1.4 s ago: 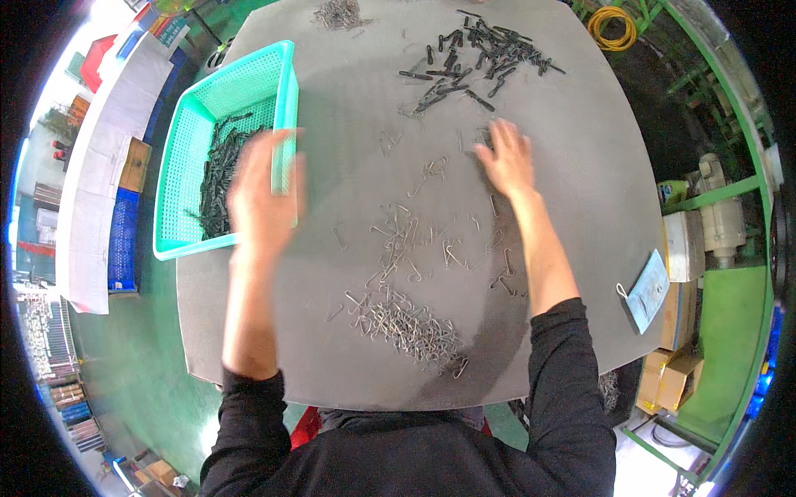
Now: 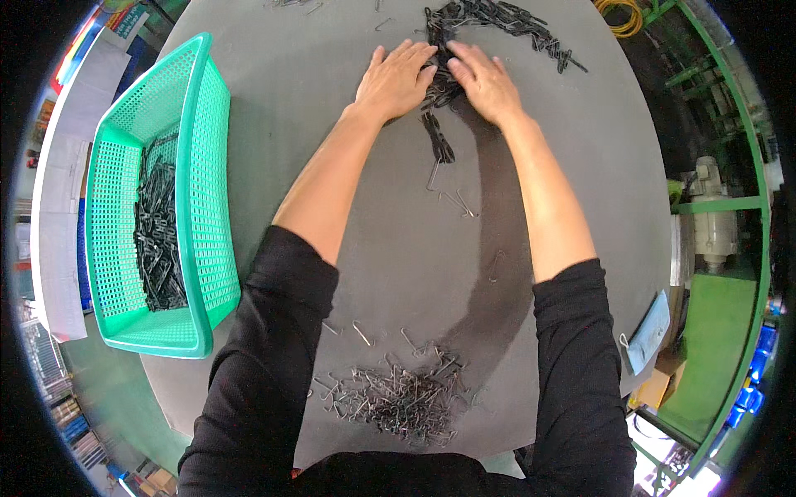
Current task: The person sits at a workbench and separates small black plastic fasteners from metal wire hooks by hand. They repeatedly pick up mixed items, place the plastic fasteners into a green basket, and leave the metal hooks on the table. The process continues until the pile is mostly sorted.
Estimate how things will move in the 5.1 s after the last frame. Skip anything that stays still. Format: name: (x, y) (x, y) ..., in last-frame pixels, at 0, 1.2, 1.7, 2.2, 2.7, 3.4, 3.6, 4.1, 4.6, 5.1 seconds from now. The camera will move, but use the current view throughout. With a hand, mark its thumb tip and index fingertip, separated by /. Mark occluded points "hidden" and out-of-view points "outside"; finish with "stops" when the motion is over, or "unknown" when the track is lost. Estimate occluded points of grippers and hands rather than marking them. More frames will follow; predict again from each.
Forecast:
bunch of black plastic fasteners: (439, 77) (415, 198) (474, 222) (485, 197) (490, 249) (480, 279) (496, 295) (490, 313) (319, 313) hidden
bunch of black plastic fasteners: hidden (565, 293) (539, 185) (575, 269) (532, 251) (586, 316) (581, 327) (581, 326) (518, 305) (489, 201)
left hand: (429, 70)/(426, 47) (414, 191)/(411, 175) (479, 222)/(468, 205) (475, 193)/(471, 176) (479, 252)/(483, 233) (498, 289)/(478, 265) (485, 316)/(464, 288) (479, 316)/(467, 308) (314, 332)/(305, 265) (84, 236)/(79, 213)
right hand: (454, 68)/(460, 45) (575, 301)/(568, 286) (526, 204)/(543, 199) (548, 272)/(548, 274) (511, 277)/(530, 273) (564, 325)/(565, 320) (563, 341)/(572, 334) (556, 351)/(569, 342) (481, 337)/(506, 331) (394, 111)/(425, 96)

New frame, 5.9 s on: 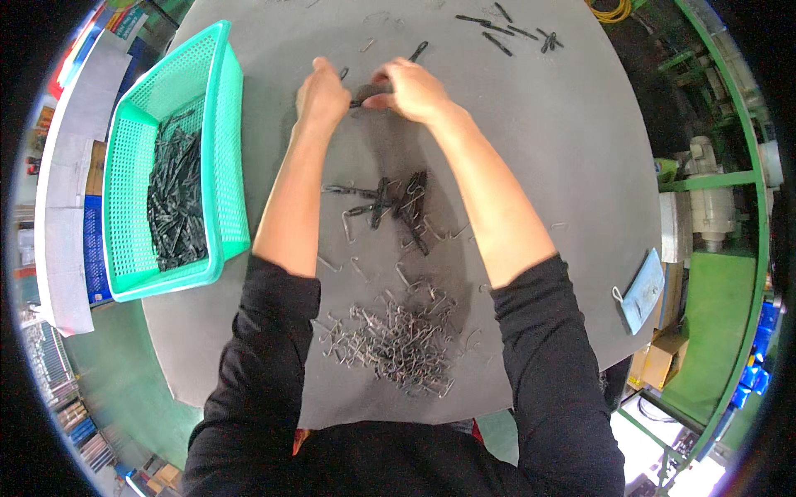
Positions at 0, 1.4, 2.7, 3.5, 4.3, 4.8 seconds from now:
bunch of black plastic fasteners: (417, 53) (417, 162) (411, 178) (531, 246) hidden hidden
bunch of black plastic fasteners: (342, 75) (350, 197) (303, 184) (394, 233) hidden hidden
small bunch of black plastic fasteners: hidden hidden hidden (501, 291) (501, 291) (461, 244)
left hand: (335, 86)/(327, 73) (349, 184)/(354, 195) (299, 163)/(329, 152) (414, 246)/(401, 237) (103, 175)/(102, 166) (318, 354)/(326, 331)
right hand: (367, 100)/(380, 79) (410, 184)/(434, 172) (388, 190)/(398, 177) (520, 237)/(516, 237) (171, 148)/(201, 83) (462, 232)/(471, 227)

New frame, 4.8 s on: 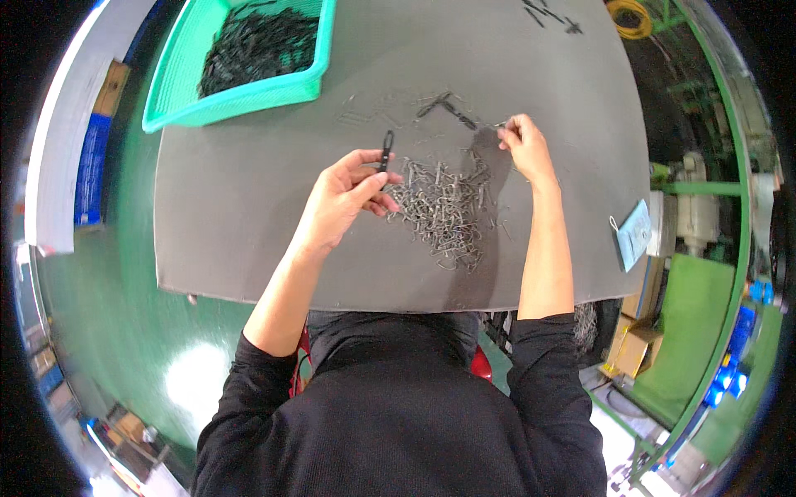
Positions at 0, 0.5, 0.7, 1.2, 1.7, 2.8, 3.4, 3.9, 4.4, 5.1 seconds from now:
black plastic fastener: (386, 154) (366, 169) (350, 169) (330, 161) (329, 199) (300, 290) stops
small bunch of black plastic fasteners: (504, 127) (473, 106) (448, 93) (453, 100) hidden hidden hidden hidden hidden hidden
left hand: (384, 173)/(391, 161) (358, 180)/(374, 168) (338, 175)/(359, 168) (326, 171)/(340, 167) (325, 212)/(337, 202) (295, 301)/(306, 307) (294, 301)/(306, 306) (295, 297)/(302, 307) (293, 294)/(296, 307) (293, 290)/(298, 301)
right hand: (498, 130)/(504, 131) (474, 90)/(470, 90) (441, 104)/(451, 92) (466, 104)/(472, 100) (387, 92)/(397, 82) (311, 289)/(313, 286) (309, 293)/(304, 286) stops

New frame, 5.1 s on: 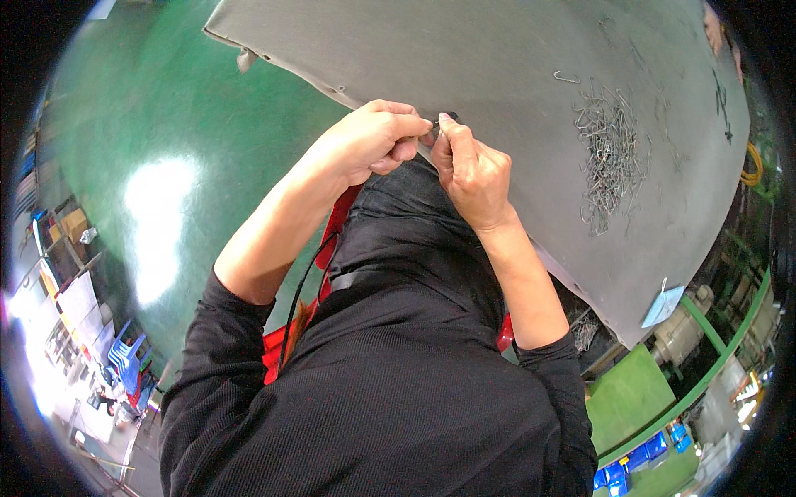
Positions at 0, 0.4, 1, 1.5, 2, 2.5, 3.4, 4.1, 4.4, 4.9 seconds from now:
black plastic fastener: (435, 124) (438, 123) (464, 122) (471, 129) (465, 123) (467, 115) (473, 128) (477, 120) stops
black plastic fastener: hidden hidden hidden hidden hidden hidden hidden (500, 117) (486, 127) (485, 127)
left hand: (428, 118)/(424, 137) (430, 118)/(429, 135) (443, 128)/(442, 144) (453, 133)/(451, 148) (448, 130)/(447, 146) (449, 119)/(449, 135) (460, 138)/(457, 155) (461, 125)/(459, 143) stops
right hand: (440, 138)/(444, 121) (441, 132)/(443, 120) (637, 152)/(642, 153) (601, 101)/(604, 95) (612, 125)/(616, 119) (636, 115)/(636, 110) outside (507, 122)/(510, 128) (489, 131)/(497, 140) (488, 135)/(498, 138)

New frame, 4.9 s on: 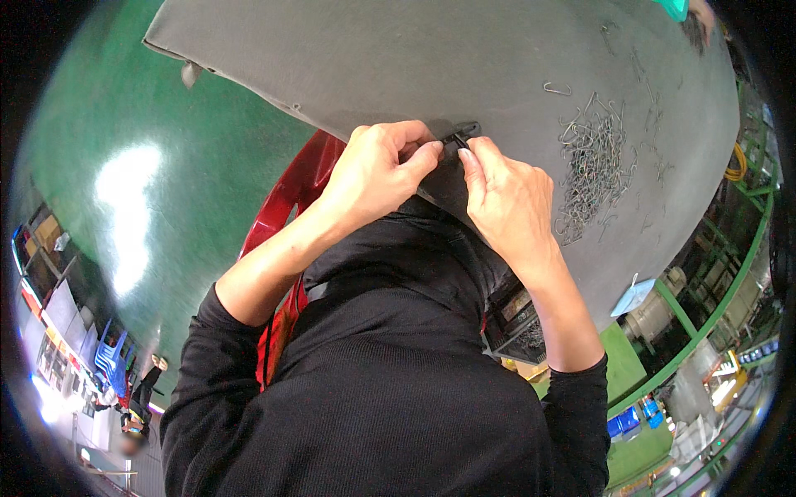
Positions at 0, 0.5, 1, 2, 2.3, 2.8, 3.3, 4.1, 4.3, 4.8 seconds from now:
black plastic fastener: (456, 134) (453, 140) (456, 140) (453, 160) (451, 152) (452, 156) (468, 143) (471, 136) (491, 131) (530, 130)
black plastic fastener: (461, 143) (462, 146) (466, 144) (465, 164) (463, 156) (463, 159) hidden hidden hidden hidden
left hand: (435, 144)/(425, 156) (442, 148)/(427, 160) (441, 137)/(429, 160) (440, 164)/(432, 152) (442, 156)/(437, 146) (442, 161)/(439, 153) (445, 145)/(446, 140) (450, 139)/(443, 133) (474, 131)/(473, 131) (513, 145)/(518, 126)
right hand: (465, 154)/(475, 154) (463, 156)/(475, 159) (474, 153)/(481, 154) (470, 171)/(481, 177) (469, 166)/(483, 169) (465, 170)/(481, 172) (491, 151)/(493, 158) unknown

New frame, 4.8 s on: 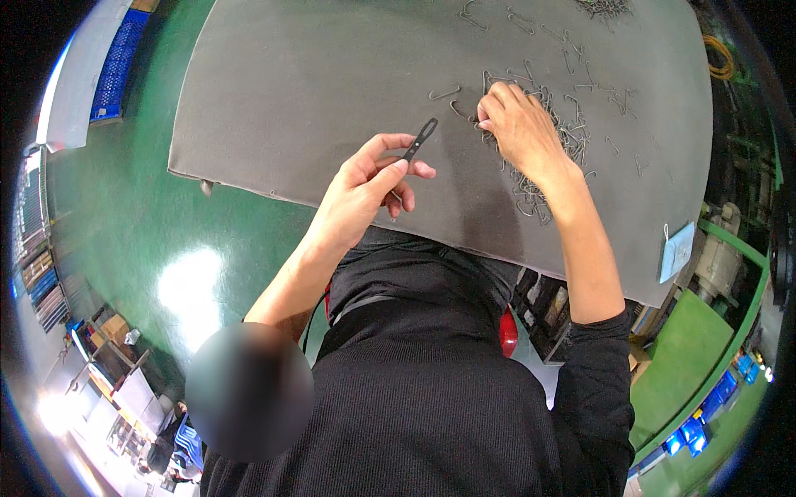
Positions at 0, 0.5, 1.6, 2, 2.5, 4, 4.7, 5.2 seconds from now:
black plastic fastener: (419, 140) (439, 140) (435, 173) (435, 172) (433, 170) (433, 174) stops
metal wire hook: hidden (515, 124) (440, 173) (439, 174) hidden hidden hidden hidden
left hand: (404, 160)/(414, 142) (419, 159)/(436, 148) (430, 181)/(430, 194) (428, 180)/(429, 198) (428, 170)/(426, 185) (422, 177)/(426, 197) (425, 172)/(427, 194) (431, 176)/(430, 200)
right hand: (488, 120)/(490, 115) (515, 124)/(514, 124) (445, 181)/(444, 163) (444, 183)/(443, 165) (441, 187)/(438, 162) (443, 179)/(444, 166) (443, 181)/(445, 166) (445, 186)/(445, 171)

